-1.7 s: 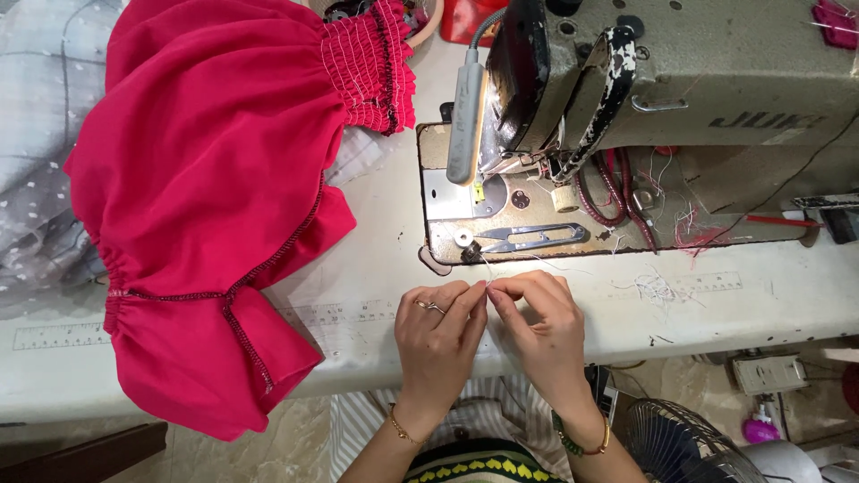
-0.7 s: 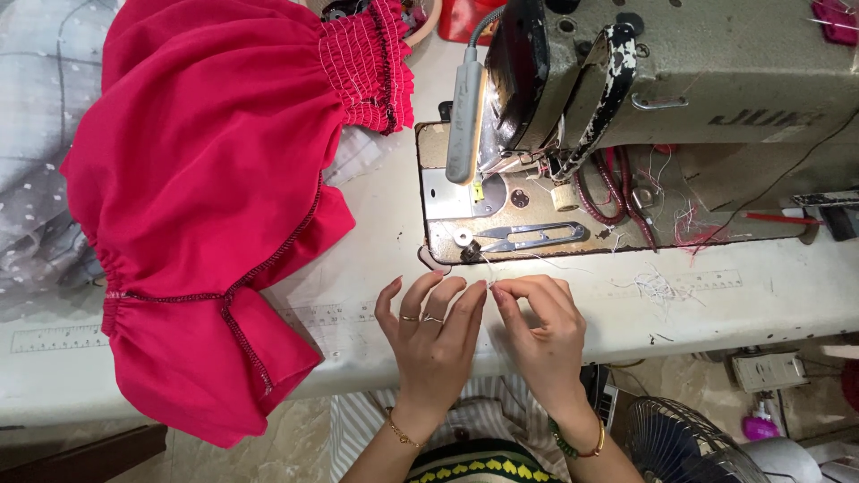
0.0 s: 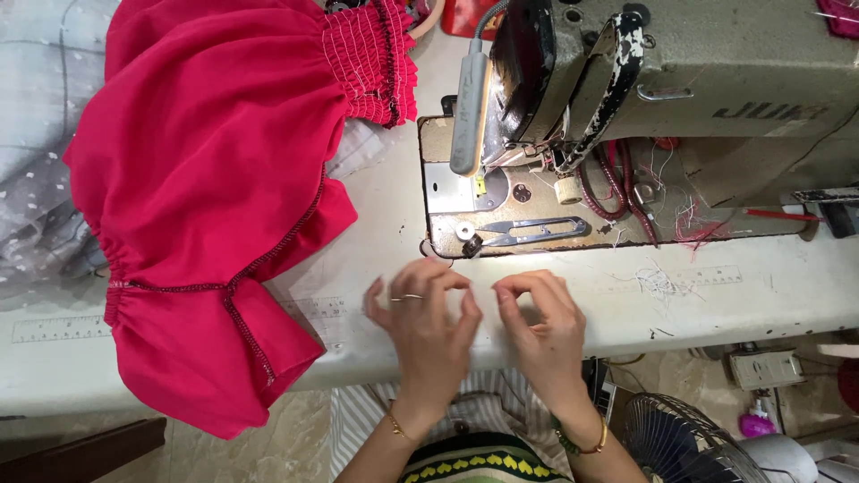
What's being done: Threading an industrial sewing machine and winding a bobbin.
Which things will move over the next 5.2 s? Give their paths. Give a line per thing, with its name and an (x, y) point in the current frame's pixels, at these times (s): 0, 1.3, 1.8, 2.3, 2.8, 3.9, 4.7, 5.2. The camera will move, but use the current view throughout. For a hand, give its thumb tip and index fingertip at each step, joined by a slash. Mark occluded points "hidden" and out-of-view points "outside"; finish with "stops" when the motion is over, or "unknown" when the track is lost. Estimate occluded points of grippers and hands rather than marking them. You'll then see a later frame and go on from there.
thin white thread: (489, 284) (622, 263) (568, 268) (578, 250) (526, 283) (508, 291) (527, 287) (526, 282)
left hand: (469, 295)/(462, 287) (403, 267)/(408, 264) (534, 298)/(545, 279) (413, 261)/(426, 267) (485, 288)/(495, 288) (514, 304)/(499, 297) (505, 310)/(495, 303) (440, 285)/(458, 311)
right hand: (501, 292)/(503, 287) outside (619, 232)/(599, 227) (750, 226)/(744, 219) (563, 287)/(565, 266) (507, 300)/(511, 295) (545, 280)/(538, 279) (564, 267)/(566, 262)

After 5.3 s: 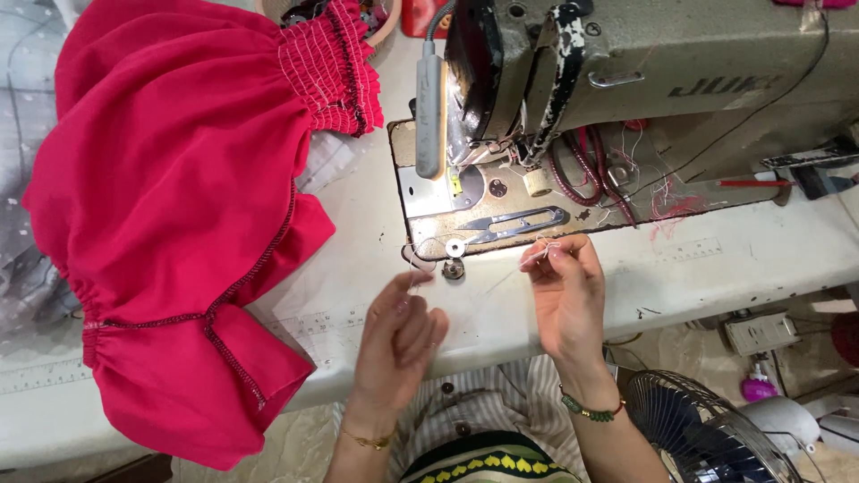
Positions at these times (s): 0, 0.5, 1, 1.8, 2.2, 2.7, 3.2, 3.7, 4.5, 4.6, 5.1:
thin white thread: (507, 275) (472, 276) (492, 261) (521, 252) (524, 260) (458, 253) (455, 247) (520, 262) (527, 255) (529, 262) (545, 247)
left hand: (403, 297)/(432, 280) (497, 290)/(451, 219) (429, 272)/(424, 229) (354, 262)/(323, 218) (347, 257)/(281, 217) (414, 261)/(345, 205) (417, 244)/(406, 196) (509, 277)/(509, 265) (456, 256)/(466, 257) (434, 253)/(447, 259) (342, 243)/(350, 244)
right hand: (554, 253)/(555, 251) (507, 279)/(505, 261) (583, 257)/(573, 239) (663, 246)/(750, 228) (788, 264)/(727, 210) (545, 287)/(542, 259) (495, 254)/(493, 245) (538, 278)/(546, 252) (592, 267)/(610, 254) (624, 265)/(649, 251) (786, 258)/(806, 222)

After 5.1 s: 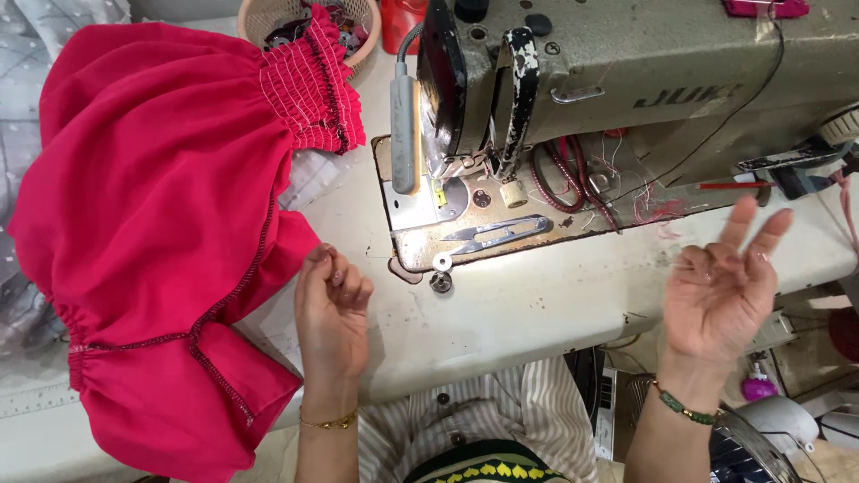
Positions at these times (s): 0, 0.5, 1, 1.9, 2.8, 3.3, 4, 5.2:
thin white thread: (523, 255) (482, 271) (433, 256) (448, 258) (428, 237) (461, 247) (448, 248) (443, 259)
left hand: (324, 258)/(332, 259) (400, 270)/(412, 264) (345, 260)/(364, 266) (402, 262)/(428, 274) (327, 247)/(334, 263) (448, 261)/(456, 252) (438, 250)/(453, 247) (435, 263)/(436, 261)
right hand: (760, 257)/(777, 221) (567, 272)/(576, 241) (537, 257)/(523, 256) (466, 260)/(464, 230) (507, 219)/(494, 230) (491, 217)/(479, 237) (460, 262)/(465, 247) (450, 266)/(453, 251)

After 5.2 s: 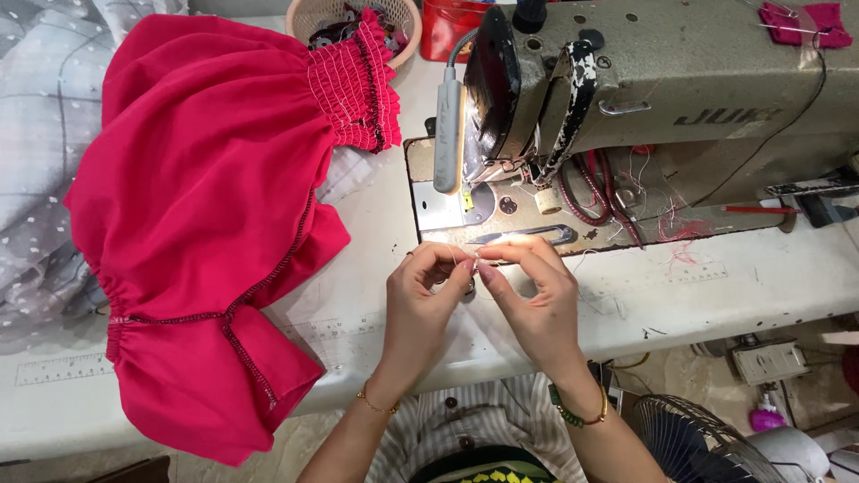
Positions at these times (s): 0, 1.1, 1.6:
thin white thread: (475, 260) (475, 282) (484, 271)
left hand: (466, 263)/(467, 262) (380, 251)/(382, 250) (460, 266)/(467, 272)

